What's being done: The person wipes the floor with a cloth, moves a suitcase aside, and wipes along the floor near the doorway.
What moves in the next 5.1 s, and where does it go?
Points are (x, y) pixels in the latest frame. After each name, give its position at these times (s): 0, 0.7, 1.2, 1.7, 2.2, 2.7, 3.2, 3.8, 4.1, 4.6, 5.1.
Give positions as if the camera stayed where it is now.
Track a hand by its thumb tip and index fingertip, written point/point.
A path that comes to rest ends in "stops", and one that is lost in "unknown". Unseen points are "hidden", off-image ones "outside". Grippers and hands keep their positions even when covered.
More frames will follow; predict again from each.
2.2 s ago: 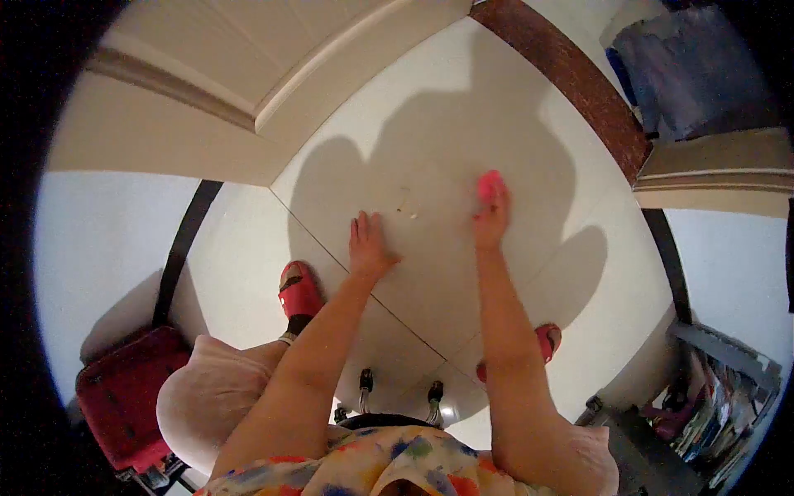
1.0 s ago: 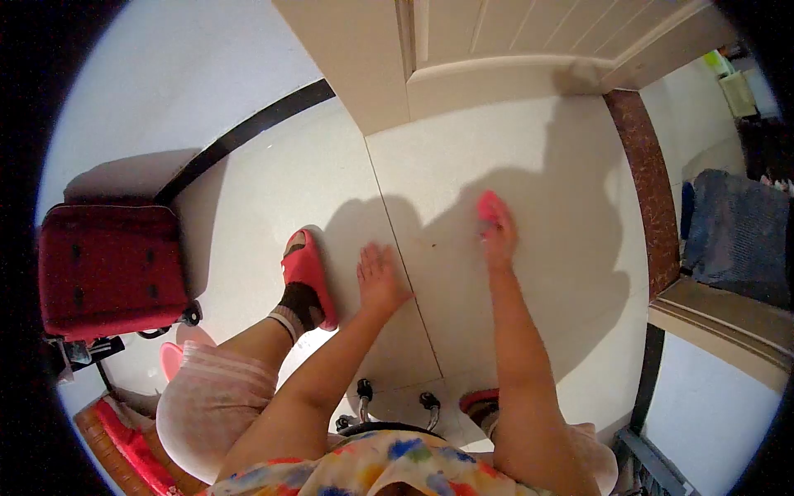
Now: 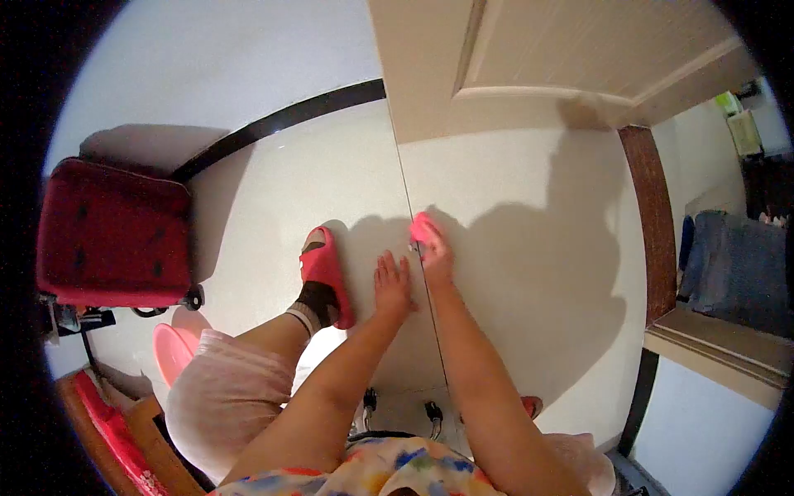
pink cleaning cloth: (422, 227) (515, 280) (408, 271) (549, 348) (476, 323) (423, 296) (497, 305) (529, 258) (511, 250) (519, 284) (496, 302)
left hand: (414, 307)/(402, 257) (417, 312)/(400, 263) (408, 318)/(390, 272) (411, 326)/(394, 280) (403, 341)/(396, 291) (390, 329)/(381, 300) (425, 254)/(412, 250) (417, 32)/outside (433, 27)/outside (438, 26)/(420, 2) (446, 90)/(437, 49)
right hand: (431, 241)/(428, 224) (511, 287)/(520, 275) (412, 282)/(410, 266) (540, 355)/(554, 342) (467, 338)/(480, 319) (425, 309)/(423, 294) (505, 327)/(498, 303) (538, 290)/(531, 255) (518, 276)/(515, 245) (524, 301)/(525, 272) (502, 319)/(498, 289)

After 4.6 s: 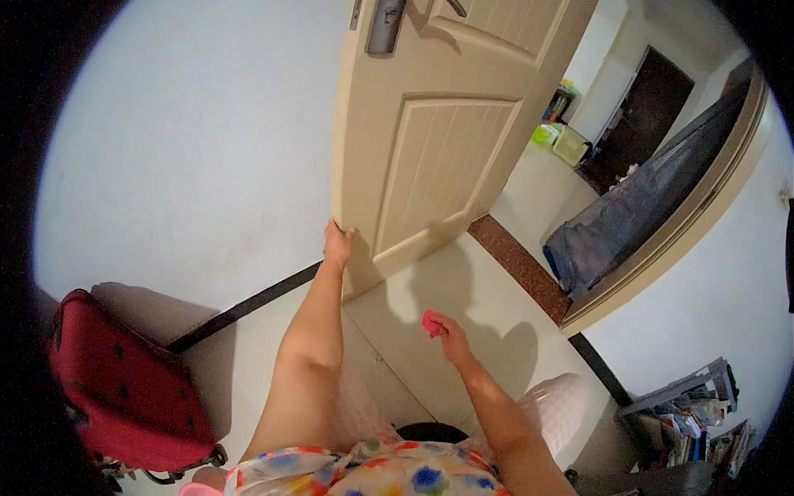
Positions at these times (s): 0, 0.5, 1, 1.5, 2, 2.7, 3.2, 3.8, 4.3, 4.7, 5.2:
pink cleaning cloth: (432, 324) (427, 337) (429, 355) (435, 350) (460, 347) (497, 331) (473, 306) (468, 301) (468, 275) (470, 256) (476, 267)
beige paneled door: (457, 118) (464, 138) (488, 137) (536, 140) (572, 160) (605, 160) (611, 143) (520, 205) stops
left hand: (352, 231)/(340, 219) (371, 262)/(361, 246) (405, 302)/(412, 279) (435, 332)/(452, 312) (420, 331)/(427, 312) (404, 326)/(419, 313) (389, 310)/(406, 301) (373, 300)/(389, 295) (370, 276)/(382, 267) (383, 278)/(383, 259) (398, 302)/(393, 283)
right hand: (438, 330)/(431, 317) (435, 343)/(425, 331) (431, 353)/(423, 343) (445, 356)/(436, 335) (466, 344)/(476, 324) (506, 328)/(519, 314) (477, 304)/(488, 291) (472, 297)/(480, 286) (470, 272)/(471, 264) (471, 252)/(468, 244) (478, 260)/(474, 255)

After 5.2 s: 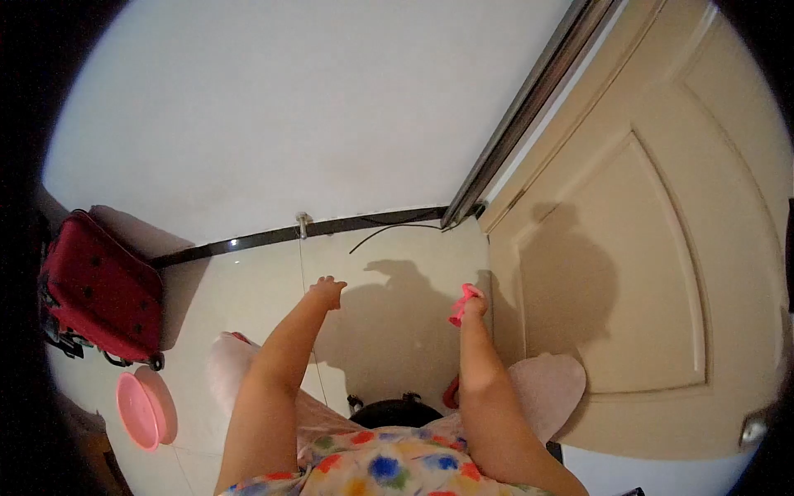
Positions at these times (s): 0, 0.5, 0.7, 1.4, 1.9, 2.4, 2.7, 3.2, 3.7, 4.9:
pink cleaning cloth: (464, 301) (485, 310) (480, 282) (470, 223) (463, 234) (435, 239) (430, 230) (366, 245) (372, 243) (396, 229)
left hand: (337, 310)/(344, 285) (365, 328)/(342, 295) (366, 314)/(337, 286) stops
right hand: (471, 293)/(469, 285) (481, 305)/(487, 300) (472, 287)/(481, 278) (465, 220)/(472, 214) (460, 244)/(459, 231) (433, 248)/(431, 236) (423, 232)/(425, 225) (365, 254)/(360, 246) (374, 235)/(372, 227) (389, 232)/(390, 229)

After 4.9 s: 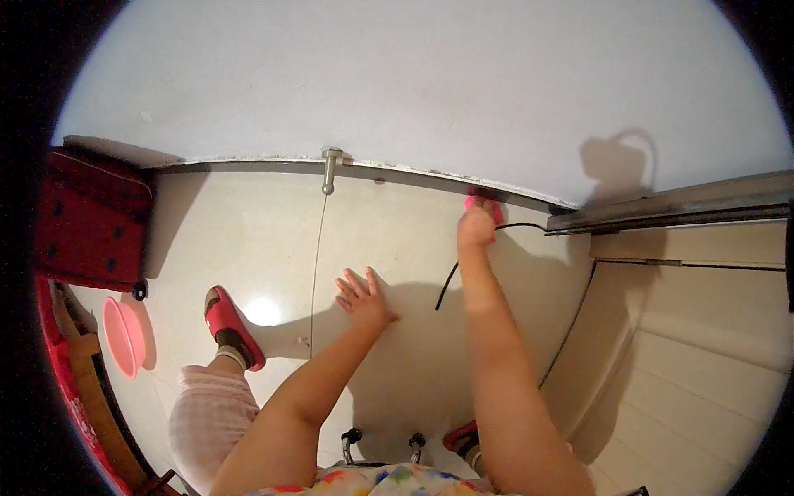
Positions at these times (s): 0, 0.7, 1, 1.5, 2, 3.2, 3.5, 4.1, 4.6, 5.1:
pink cleaning cloth: (484, 208) (408, 236) (421, 269) (447, 247) (432, 292) (565, 315) (492, 277) (489, 311) (504, 334) (454, 310)
thin black cable: (499, 228) (474, 231) stops
left hand: (397, 319)/(365, 269) (397, 320)/(366, 271) (381, 331)/(356, 279) (379, 333)/(356, 280) (379, 332)/(355, 280) (378, 332)/(356, 279) (378, 334)/(357, 280) (378, 330)/(358, 279) (371, 350)/(361, 314) (349, 353)/(337, 318)
right hand: (473, 210)/(476, 203) (400, 250)/(389, 238) (425, 275)/(421, 265) (446, 252)/(447, 238) (441, 280)/(438, 267) (558, 310)/(567, 301) (480, 285)/(492, 267) (481, 317)/(494, 304) (499, 338)/(511, 325) (458, 316)/(459, 299)

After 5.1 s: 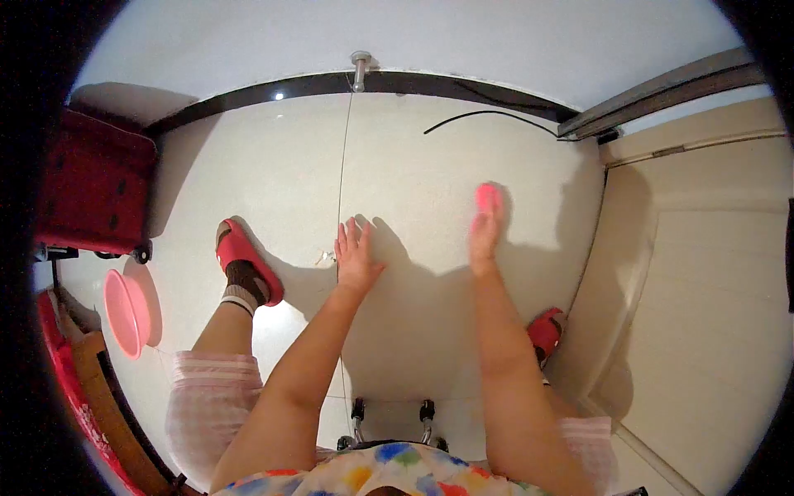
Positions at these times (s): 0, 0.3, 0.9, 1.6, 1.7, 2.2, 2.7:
pink cleaning cloth: (489, 198) (525, 215) (420, 151) (419, 142) (396, 145) (416, 128) (398, 105)
left hand: (380, 267)/(366, 223) (365, 264)/(347, 223) (357, 241)/(333, 200) (343, 203)/(309, 158) stops
right hand: (495, 201)/(492, 190) (519, 214)/(529, 203) (423, 161)/(421, 147) (414, 150)/(416, 134) (397, 159)/(391, 138) (416, 138)/(411, 123) (389, 104)/(398, 93)

